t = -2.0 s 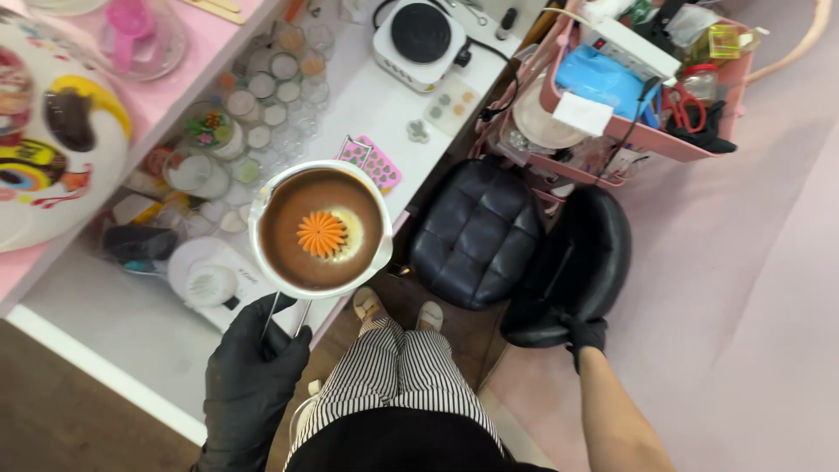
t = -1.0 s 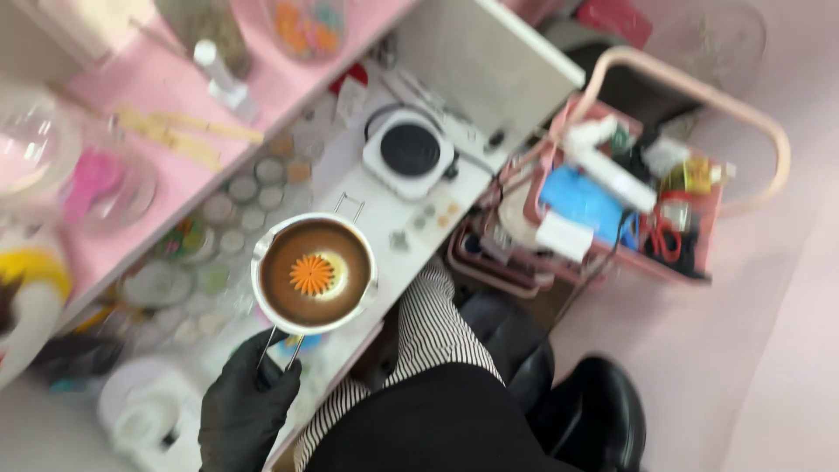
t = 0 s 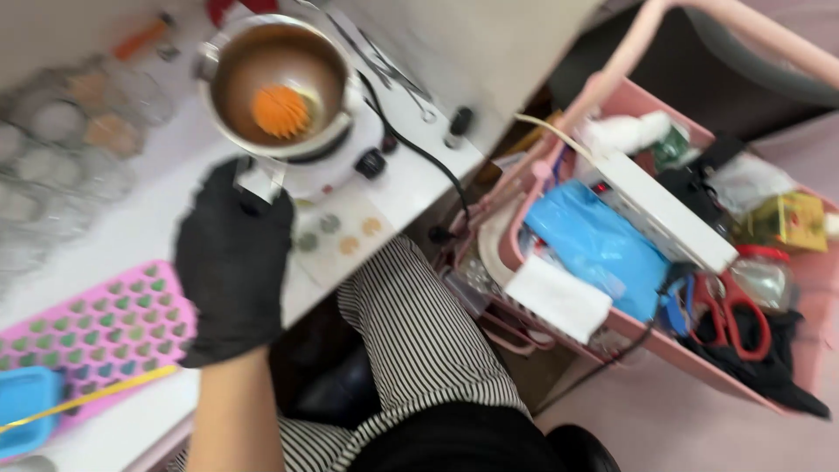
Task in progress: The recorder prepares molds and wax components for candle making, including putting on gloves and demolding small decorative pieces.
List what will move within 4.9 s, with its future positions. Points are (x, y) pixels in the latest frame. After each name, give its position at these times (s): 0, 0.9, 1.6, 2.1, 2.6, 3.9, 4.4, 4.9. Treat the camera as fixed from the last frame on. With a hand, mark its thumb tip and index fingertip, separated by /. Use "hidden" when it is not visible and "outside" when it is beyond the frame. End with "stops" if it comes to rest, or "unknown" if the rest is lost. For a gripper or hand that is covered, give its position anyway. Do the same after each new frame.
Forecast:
white power strip: (659, 212) (640, 200) (637, 204) (633, 200) (636, 203) (629, 197) stops
black plug with cord: (443, 236) (453, 257) (641, 235) (637, 213) (633, 200) (598, 209) stops
left hand: (288, 209)/(253, 170) (455, 261)/(449, 257) (629, 236)/(623, 214) (630, 228)/(650, 207) (616, 219)/(645, 201) unknown

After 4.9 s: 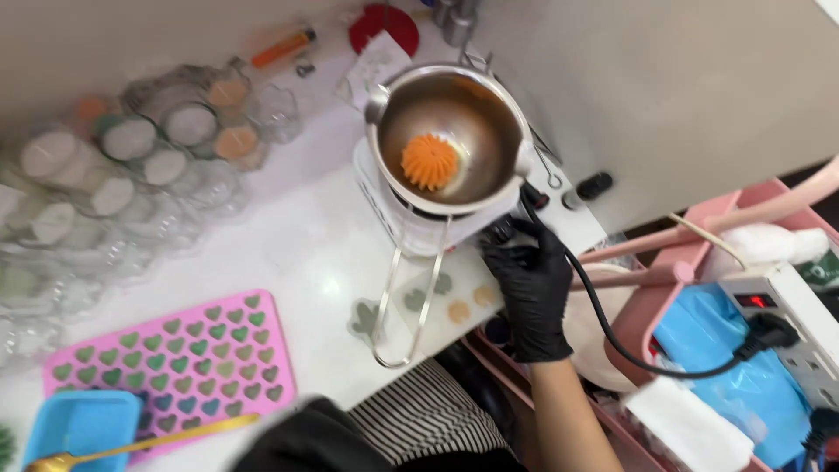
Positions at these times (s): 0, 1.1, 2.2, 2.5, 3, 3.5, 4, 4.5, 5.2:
black hot plate knob: (499, 231) (509, 237) (494, 264) stops
small cactus-shaped silicone mold: (366, 319) (366, 319) (368, 380) (361, 455) (343, 450) (361, 437) (366, 429) (367, 420) (394, 345)
flat gray-green wax cactus: (366, 319) (366, 319) (364, 382) (361, 458) (341, 454) (361, 442) (366, 440) (349, 427) (290, 405)
left hand: outside/(386, 419) (389, 422)/(383, 401) (378, 416)/(333, 380) outside outside/(290, 459) outside/(314, 442) outside outside/(308, 457) (264, 430)/(300, 386)
right hand: (485, 245)/(513, 219) (508, 253)/(515, 242) (426, 378)/(419, 352) (383, 411)/(372, 394) (358, 429)/(345, 427) (376, 417)/(359, 408) (394, 388)/(369, 384) (398, 404)/(391, 390) (418, 349)/(416, 334)

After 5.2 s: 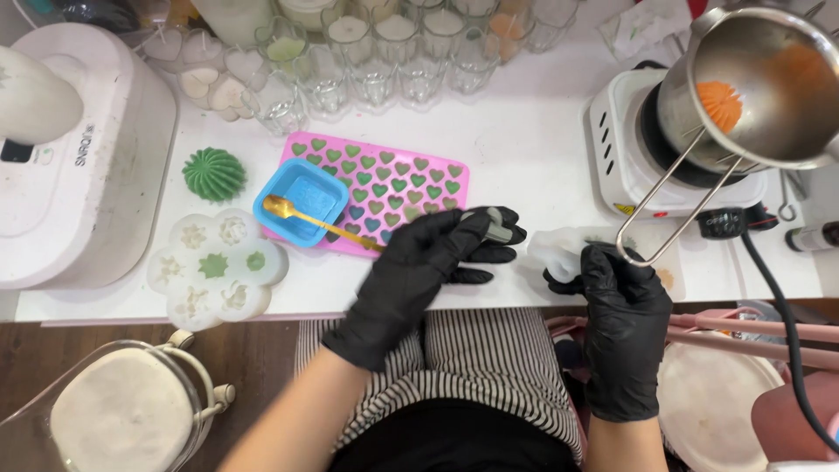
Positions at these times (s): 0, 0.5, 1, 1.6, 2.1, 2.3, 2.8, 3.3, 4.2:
small cactus-shaped silicone mold: (556, 253) (545, 257) (541, 258) (514, 221) (493, 192) stops
flat gray-green wax cactus: (493, 226) (525, 106) (512, 118) stops
rectangular translucent silicone mold: (636, 256) (636, 256) (636, 256) (636, 256) (607, 299) (608, 297) (614, 285) (524, 343) (405, 336)
gray-green wax flower: (595, 239) (595, 239) (595, 239) (595, 239) (596, 258) (597, 265) (598, 283) (529, 337) (463, 205)
gray-green wax flower: (626, 239) (626, 239) (626, 239) (626, 239) hidden hidden hidden hidden (415, 322)
peach wax flower: (630, 272) (630, 272) (630, 272) (630, 272) hidden hidden hidden hidden (404, 361)
peach wax flower: (665, 278) (665, 278) (665, 278) (665, 278) hidden hidden hidden hidden (409, 368)
left hand: (476, 226)/(502, 218) (531, 124)/(529, 123) (565, 206)/(572, 158) (501, 188)/(503, 183) (605, 254)/(598, 242) (604, 274)/(585, 266) (593, 311)/(592, 319) (518, 369)/(510, 342) (381, 330)/(368, 329)
right hand: (587, 263)/(588, 251) (580, 264)/(579, 251) (568, 263)/(562, 242) (698, 274)/(705, 251) (621, 284)/(625, 256) (634, 275)/(634, 247) (639, 281)/(641, 254) (528, 363)/(532, 301) (475, 214)/(465, 200)

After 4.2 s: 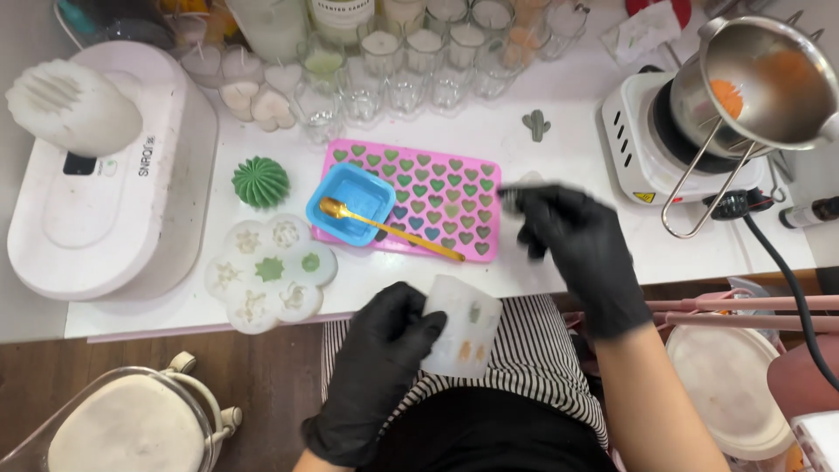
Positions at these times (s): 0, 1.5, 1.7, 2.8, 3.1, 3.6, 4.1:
rectangular translucent silicone mold: (460, 328) (526, 322) (533, 319) (477, 255) (472, 254) (459, 253) (452, 255)
gray-green wax flower: (509, 199) (511, 131) stops
gray-green wax flower: (473, 312) (554, 297) (553, 282) (481, 124) stops
peach wax flower: (464, 350) (556, 341) (558, 332) (496, 269) (506, 273) (534, 246) (551, 147)
peach wax flower: (480, 353) hidden hidden (520, 242) (514, 244) (504, 248) (495, 251)
tiny gray-green wax fragment: hidden hidden hidden (473, 230) (479, 235) (470, 233) (447, 232)
left hand: (444, 321)/(428, 322) (527, 323)/(515, 296) (527, 313)/(516, 298) (482, 295)/(452, 249) (479, 294)/(453, 256) (475, 293)/(448, 260) (437, 285)/(422, 255)
right hand: (525, 205)/(511, 194) (548, 311)/(549, 266) (560, 285)/(560, 253) (550, 228)/(537, 189) (502, 306)/(526, 241) (553, 244)/(531, 237) (567, 141)/(565, 123)

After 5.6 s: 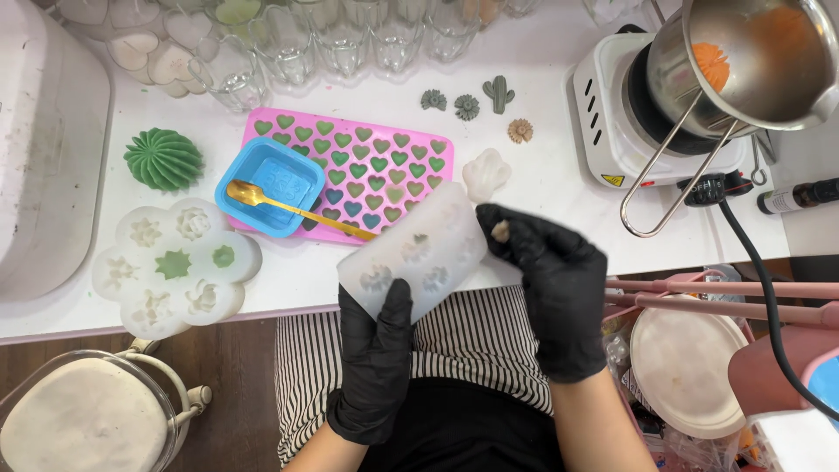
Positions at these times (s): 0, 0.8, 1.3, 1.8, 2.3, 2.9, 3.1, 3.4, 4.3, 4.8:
rectangular translucent silicone mold: (414, 256) (451, 264) (529, 275) (485, 273) (450, 265) (452, 266) (450, 264) (480, 249) (538, 231) (538, 231)
peach wax flower: (501, 231) (465, 126) stops
tiny gray-green wax fragment: (421, 239) (450, 235) (559, 249) (505, 242) (445, 106) (444, 100) (431, 116) stops
long gold spoon: (312, 216) (312, 216) (312, 216) (312, 216) (312, 216) (312, 216) (312, 216) (312, 216) (322, 212) (462, 244)
left hand: (408, 297)/(386, 258) (401, 298)/(402, 262) (485, 303)/(488, 268) (441, 306)/(452, 274) (404, 280)/(407, 254) (408, 289)/(417, 262) (406, 294)/(415, 264) (451, 281)/(434, 225) (289, 246)/(166, 160) (318, 211)/(220, 142)
right hand: (504, 231)/(500, 209) (557, 211)/(531, 195) (566, 266)/(584, 229) (522, 262)/(513, 233) (458, 111)/(459, 92) (459, 97)/(465, 91) (489, 108)/(456, 90) (541, 225)/(526, 189) (359, 244)/(366, 215) (464, 279)/(484, 265)

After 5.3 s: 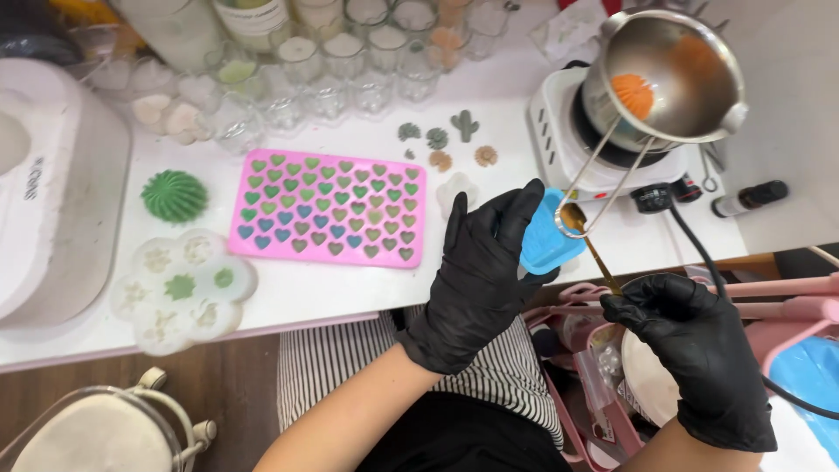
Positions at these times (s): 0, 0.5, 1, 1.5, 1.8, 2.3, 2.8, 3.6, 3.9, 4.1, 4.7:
steel melting pot with long wire handle: (666, 79) (666, 79) (680, 70) (728, 62) (741, 52) (724, 35) (610, 55) hidden hidden hidden hidden
long gold spoon: (598, 260) (578, 235) (570, 222) stops
scalloped translucent succulent mold: (182, 290) (182, 290) (182, 290) (182, 290) (182, 290) (182, 290) (182, 290) (239, 296) (312, 326) (356, 317) (408, 322)
left hand: (545, 274)/(528, 186) (552, 269)/(525, 181) (625, 216)/(612, 118) (639, 208)/(681, 148) (631, 203)/(672, 147) (627, 211)/(638, 120) (383, 290)/(377, 243) (250, 346)/(101, 321) (289, 400)/(166, 350) (304, 422)/(233, 320) (342, 336)/(356, 311)
right hand: (620, 314)/(618, 300) (594, 253)/(594, 240) (629, 242)/(634, 245) (634, 250)/(638, 247) (636, 251)/(633, 253) (638, 257)/(639, 250) (564, 324)/(558, 320) (357, 359)/(348, 335) (298, 316)/(296, 262) (348, 322)/(342, 288) (427, 302)/(403, 285)

